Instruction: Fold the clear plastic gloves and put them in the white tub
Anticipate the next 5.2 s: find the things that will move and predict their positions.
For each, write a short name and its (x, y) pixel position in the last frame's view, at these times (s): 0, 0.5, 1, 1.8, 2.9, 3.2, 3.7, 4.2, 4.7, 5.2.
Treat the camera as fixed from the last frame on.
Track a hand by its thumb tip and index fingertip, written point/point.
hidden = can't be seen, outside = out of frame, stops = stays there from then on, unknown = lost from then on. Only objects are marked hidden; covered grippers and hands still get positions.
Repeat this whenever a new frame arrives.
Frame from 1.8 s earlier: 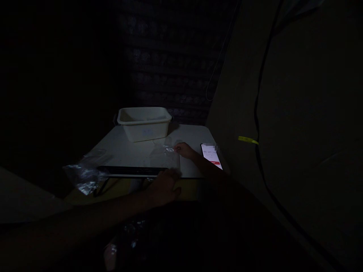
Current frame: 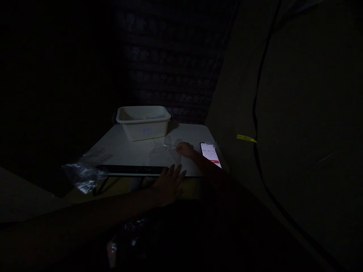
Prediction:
right hand: (176, 149)/(176, 151) (175, 149)/(176, 150) (173, 148)/(174, 149) (174, 149)/(175, 151) (173, 150)/(173, 149) (176, 153)/(179, 144) (176, 149)/(181, 139) (188, 160)/(185, 153) (181, 168)/(176, 159) (180, 160)/(178, 160)

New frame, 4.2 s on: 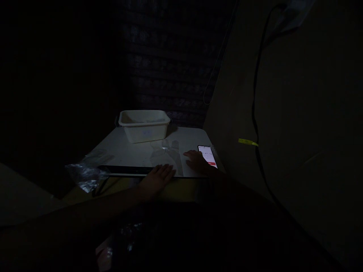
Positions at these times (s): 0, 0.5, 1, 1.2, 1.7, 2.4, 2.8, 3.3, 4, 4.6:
clear plastic glove: (167, 157) (168, 158) (166, 159) (166, 156) (166, 153) (171, 154) (167, 153) (168, 153) (170, 154) (167, 147)
left hand: (165, 182)/(175, 173) (160, 170)/(163, 167) (150, 164)/(153, 161) (150, 163)/(152, 164) (150, 162)/(151, 161) (158, 156)/(158, 152) (168, 160)/(166, 152) (163, 155)/(161, 147) (169, 167)/(168, 167) (160, 143)/(165, 143)
right hand: (187, 161)/(183, 155) (179, 169)/(175, 160) (179, 161)/(176, 162) (178, 159)/(178, 160) (177, 153)/(177, 149) (186, 150)/(187, 147) (166, 152)/(167, 146) (177, 151)/(178, 144) (184, 148)/(184, 143) (184, 139)/(175, 147)

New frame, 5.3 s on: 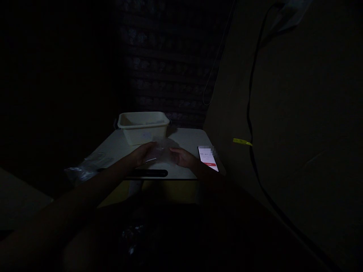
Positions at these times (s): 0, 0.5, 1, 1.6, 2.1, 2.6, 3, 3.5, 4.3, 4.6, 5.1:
clear plastic glove: (163, 153) (165, 152) (164, 160) (163, 163) (167, 163) (168, 161) (164, 151) (165, 150) (168, 160) (167, 164) (167, 167)
left hand: (157, 146)/(163, 146) (156, 152)/(157, 149) (154, 153)/(157, 151) (159, 166)/(163, 158) (160, 166)/(163, 158) (164, 157)/(164, 156) (161, 153)/(162, 152) (163, 153)/(162, 150) (164, 161)/(164, 153) (172, 176)/(167, 157) (172, 176)/(167, 160)
right hand: (171, 150)/(168, 149) (176, 151)/(174, 147) (180, 157)/(175, 154) (162, 164)/(162, 155) (173, 161)/(172, 160) (176, 152)/(175, 153) (175, 140)/(176, 137) (168, 152)/(169, 151) (180, 153)/(174, 150) (166, 167)/(164, 157) (167, 169)/(165, 159)

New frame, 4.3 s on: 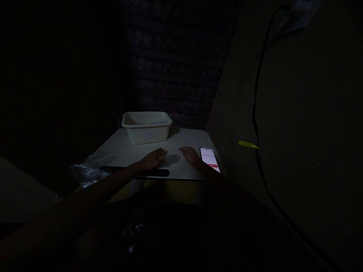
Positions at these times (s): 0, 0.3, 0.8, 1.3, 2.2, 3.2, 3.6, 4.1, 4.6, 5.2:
clear plastic glove: (170, 159) (169, 164) (169, 167) (173, 170) (162, 143) (138, 136) (144, 129) hidden hidden hidden
clear plastic glove: (91, 171) (91, 171) (91, 171) (91, 171) (91, 171) (91, 171) (91, 171) (91, 171) (96, 184) (154, 153)
left hand: (167, 161)/(167, 153) (175, 176)/(169, 157) (174, 176)/(169, 159) (165, 182)/(170, 172) (135, 132)/(135, 123) (133, 147)/(134, 146) (134, 141)/(135, 133) (121, 145)/(120, 138) (113, 157)/(109, 161) (157, 135)/(156, 136)
right hand: (182, 153)/(177, 150) (168, 167)/(167, 156) (169, 169)/(168, 159) (178, 172)/(173, 160) (168, 142)/(165, 143) (144, 131)/(143, 125) (164, 132)/(160, 129) (174, 142)/(170, 139) (170, 147)/(166, 144) (163, 149)/(162, 151)

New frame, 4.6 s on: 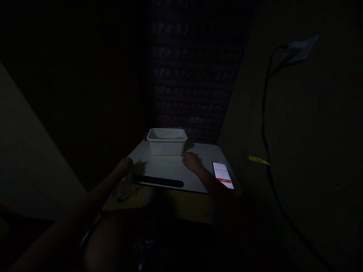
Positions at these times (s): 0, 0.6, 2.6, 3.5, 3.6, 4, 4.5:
clear plastic glove: (126, 185) (173, 163) (187, 173) (186, 169) stops
left hand: (137, 166)/(134, 169) (174, 148)/(173, 149) (185, 178)/(182, 179) unknown
right hand: (184, 159)/(181, 157) (178, 161)/(177, 162) (200, 172)/(201, 171) (208, 165)/(205, 163) (201, 166)/(198, 165) (188, 177)/(188, 169) (193, 171)/(193, 164)

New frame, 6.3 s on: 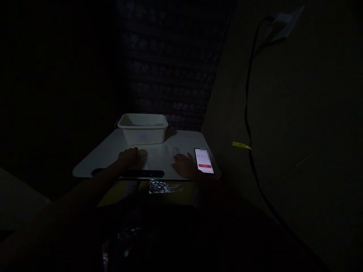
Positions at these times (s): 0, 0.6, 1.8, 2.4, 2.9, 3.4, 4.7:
left hand: (141, 155)/(136, 154) (185, 183)/(194, 177) (167, 172)/(167, 178) (170, 181)/(170, 186) (172, 186)/(175, 188) (176, 195)/(176, 199) (182, 195)/(180, 180)
right hand: (173, 165)/(173, 160) (188, 160)/(190, 158) (187, 158)/(184, 156) (178, 164)/(174, 162) (179, 164)/(175, 161) (178, 164)/(174, 163) (177, 162)/(180, 153)

